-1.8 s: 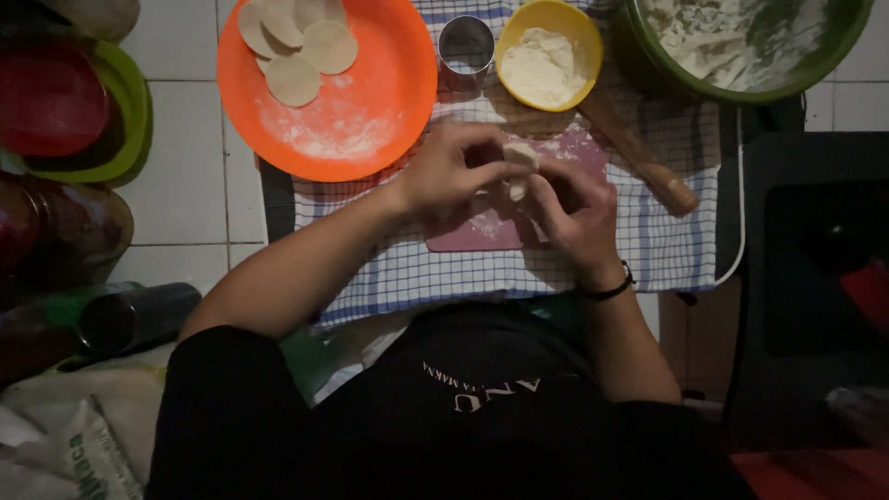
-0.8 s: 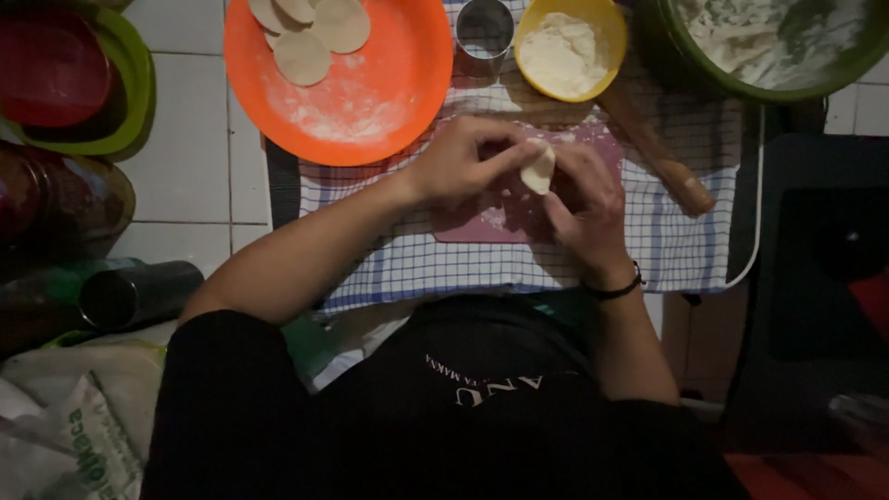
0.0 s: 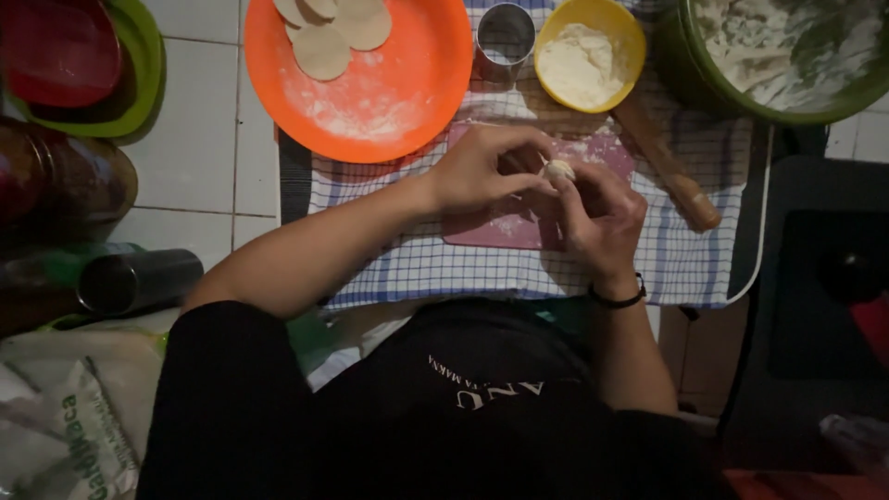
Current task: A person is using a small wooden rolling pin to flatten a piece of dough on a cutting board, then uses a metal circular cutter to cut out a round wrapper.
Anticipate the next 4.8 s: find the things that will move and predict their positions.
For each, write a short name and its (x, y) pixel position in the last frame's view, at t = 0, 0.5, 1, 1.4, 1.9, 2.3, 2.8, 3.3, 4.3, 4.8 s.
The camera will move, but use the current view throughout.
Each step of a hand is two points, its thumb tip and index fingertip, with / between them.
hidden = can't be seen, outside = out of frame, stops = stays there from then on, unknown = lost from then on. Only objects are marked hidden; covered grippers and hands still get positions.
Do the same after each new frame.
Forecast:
small piece of dough: (558, 171) (557, 171) (551, 175) (559, 185) (552, 167) (537, 140) (545, 126) (547, 133) (530, 153) (524, 159)
left hand: (554, 187)/(561, 155) (552, 168)/(557, 149) (548, 182)/(552, 170) (557, 183)/(560, 175) (553, 157)/(559, 154) (539, 131)/(546, 127) (526, 134)/(548, 111) (525, 137)/(550, 115) (530, 148)/(520, 149) (531, 149)/(530, 143)
right hand: (552, 172)/(560, 163) (560, 175)/(562, 166) (566, 175)/(566, 166) (547, 188)/(557, 160) (537, 183)/(554, 150) (517, 145)/(520, 97) (523, 135)/(510, 124) (527, 139)/(529, 162) (509, 161)/(522, 171) (501, 170)/(502, 156)

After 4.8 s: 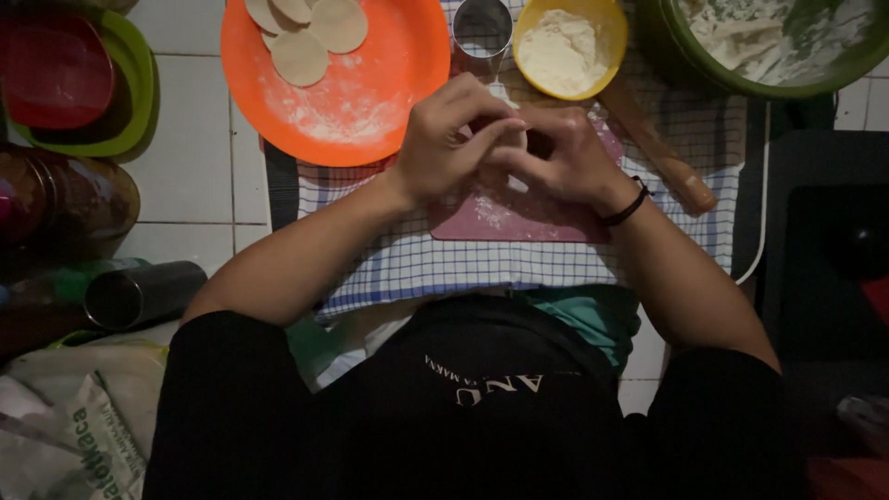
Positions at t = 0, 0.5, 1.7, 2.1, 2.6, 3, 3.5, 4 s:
small piece of dough: (513, 137) (523, 107) (504, 103) (509, 104) (517, 110) (506, 115) (496, 113) (503, 105)
left hand: (518, 125)/(517, 120) (517, 108)/(511, 106) (507, 103)/(493, 101) (511, 101)/(512, 96) (523, 104)/(517, 100) (513, 108)/(511, 110) (500, 95)/(500, 107) (498, 132)/(509, 88)
right hand: (491, 151)/(492, 136) (514, 121)/(510, 109) (503, 122)/(494, 110) (510, 116)/(517, 85) (522, 104)/(517, 91) (511, 111)/(505, 97) (486, 143)/(486, 86) (507, 121)/(511, 89)

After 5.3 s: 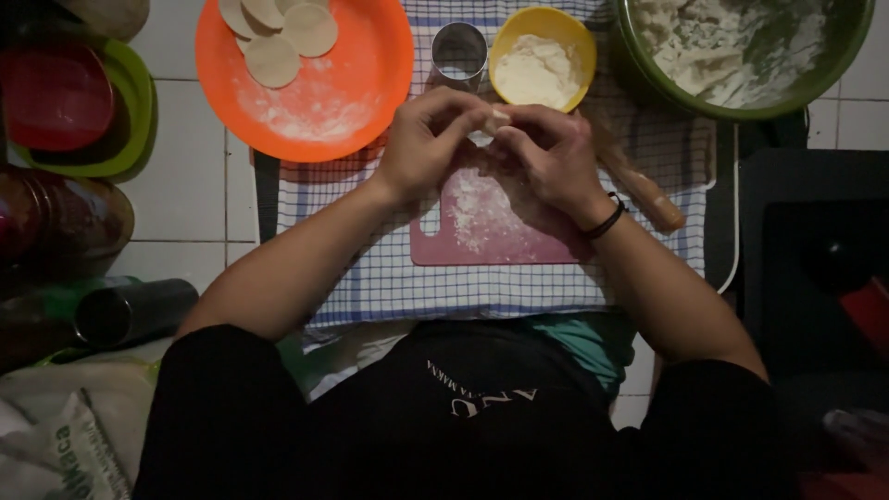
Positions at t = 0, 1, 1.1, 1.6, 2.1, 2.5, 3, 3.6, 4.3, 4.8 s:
left hand: (487, 111)/(495, 117) (496, 130)/(483, 126) (494, 136)/(488, 123) (502, 124)/(496, 122) (497, 119)/(498, 110) (491, 125)/(488, 123) (495, 137)/(506, 114) (495, 135)/(505, 111) (491, 117)/(500, 134) (495, 125)/(505, 143)
right hand: (498, 127)/(497, 110) (494, 144)/(490, 110) (495, 136)/(493, 127) (497, 129)/(492, 123) (495, 128)/(494, 110) (500, 134)/(504, 120) (494, 155)/(503, 168) (487, 159)/(497, 172) (494, 155)/(502, 177) (501, 154)/(509, 181)

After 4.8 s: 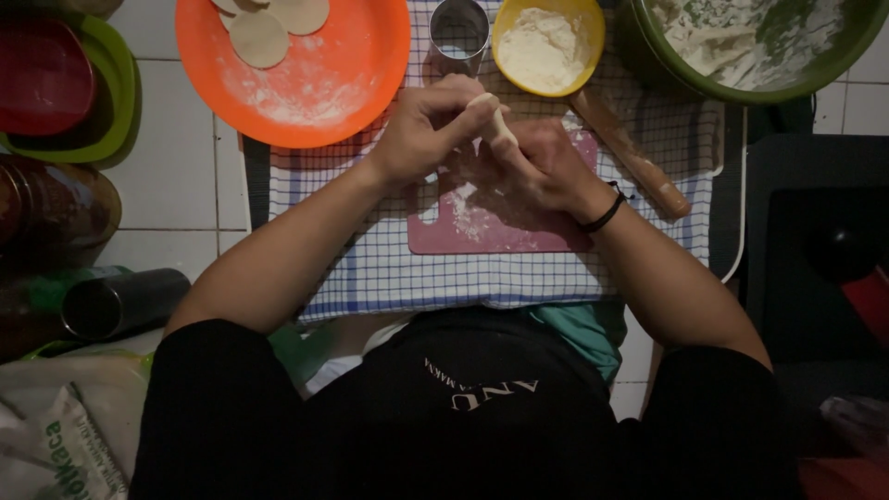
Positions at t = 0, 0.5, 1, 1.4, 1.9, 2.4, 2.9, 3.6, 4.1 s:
left hand: (491, 107)/(501, 126) (488, 108)/(503, 115) (498, 132)/(495, 131) (496, 125)/(497, 133) (489, 111)/(500, 108) (493, 126)/(491, 128) (490, 114)/(490, 121) (489, 112)/(493, 99) (494, 116)/(493, 107)
right hand: (497, 138)/(505, 166) (492, 142)/(493, 164) (483, 152)/(478, 159) (484, 151)/(492, 166) (490, 138)/(497, 161) (479, 148)/(489, 165) (481, 154)/(486, 162) (485, 136)/(488, 149) (482, 142)/(494, 161)

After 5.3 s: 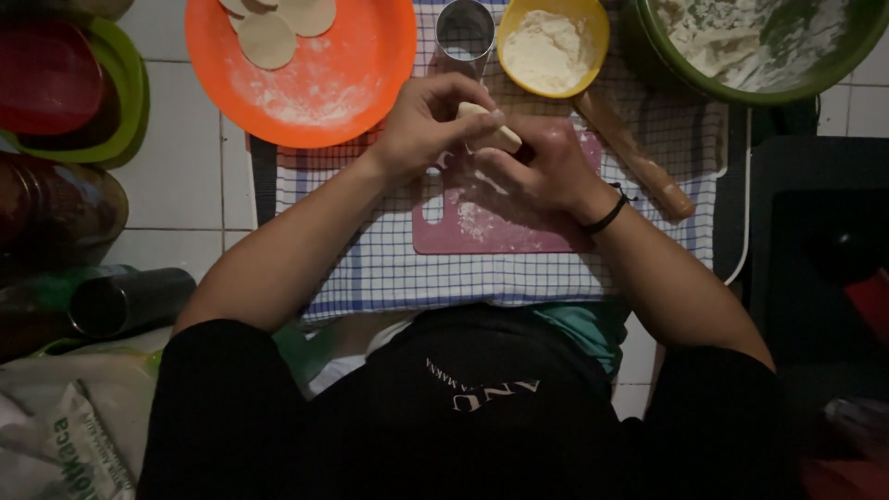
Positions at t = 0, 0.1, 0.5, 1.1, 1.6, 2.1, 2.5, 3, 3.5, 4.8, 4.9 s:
small piece of dough: (490, 128) (489, 128) (484, 139) (491, 121) (495, 124) (492, 108) (481, 104) (499, 114) stops
left hand: (499, 120)/(493, 112) (493, 120)/(490, 99) (498, 131)/(491, 118) (493, 100)/(484, 89) (488, 112)/(502, 103) (497, 124)/(502, 96) (485, 102)/(481, 122) (496, 134)/(494, 91) (497, 127)/(494, 103) (490, 108)/(498, 104) (492, 108)/(498, 104)
right hand: (483, 151)/(484, 144) (483, 153)/(480, 122) (476, 168)/(475, 163) (495, 137)/(493, 150) (495, 138)/(503, 149) (520, 127)/(517, 150) (486, 138)/(508, 99) (507, 124)/(507, 107) (502, 125)/(496, 109) (501, 123)/(504, 107) (491, 131)/(501, 100)

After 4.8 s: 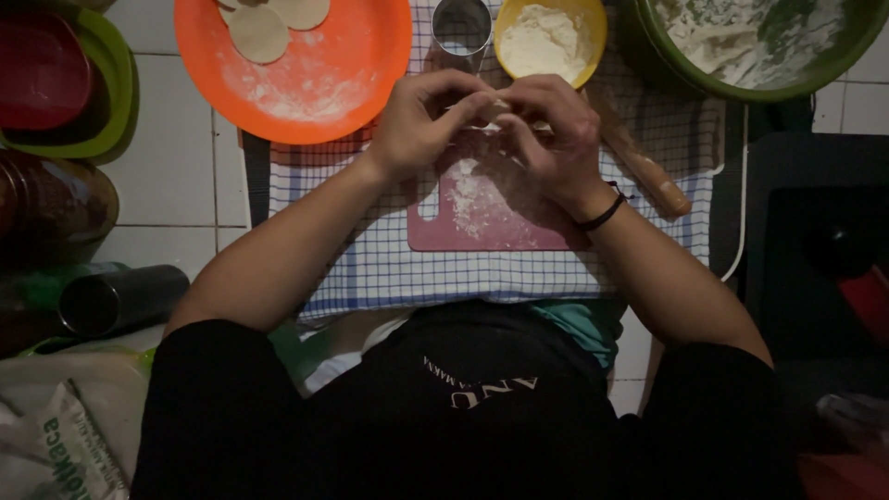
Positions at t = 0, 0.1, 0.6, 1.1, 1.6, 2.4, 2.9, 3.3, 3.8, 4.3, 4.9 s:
small piece of dough: (497, 106) (500, 109) (497, 117) (500, 128) (494, 133) (485, 133) (495, 135) (497, 131) (490, 128) (495, 135) (497, 129)
left hand: (488, 100)/(496, 95) (490, 99)/(496, 95) (494, 116)/(496, 108) (504, 133)/(489, 124) (502, 136)/(500, 128) (508, 145)/(501, 128) (505, 140)/(510, 124) (500, 131)/(499, 119) (500, 131)/(497, 122) (499, 131)/(496, 123) (495, 123)/(491, 126)
right hand: (499, 115)/(502, 99) (489, 123)/(499, 91) (486, 124)/(491, 115) (486, 135)/(481, 110) (490, 144)/(494, 138) (486, 141)/(494, 144) (490, 141)/(485, 131) (481, 141)/(475, 128) (485, 139)/(476, 120) (489, 139)/(506, 151) (484, 148)/(497, 169)

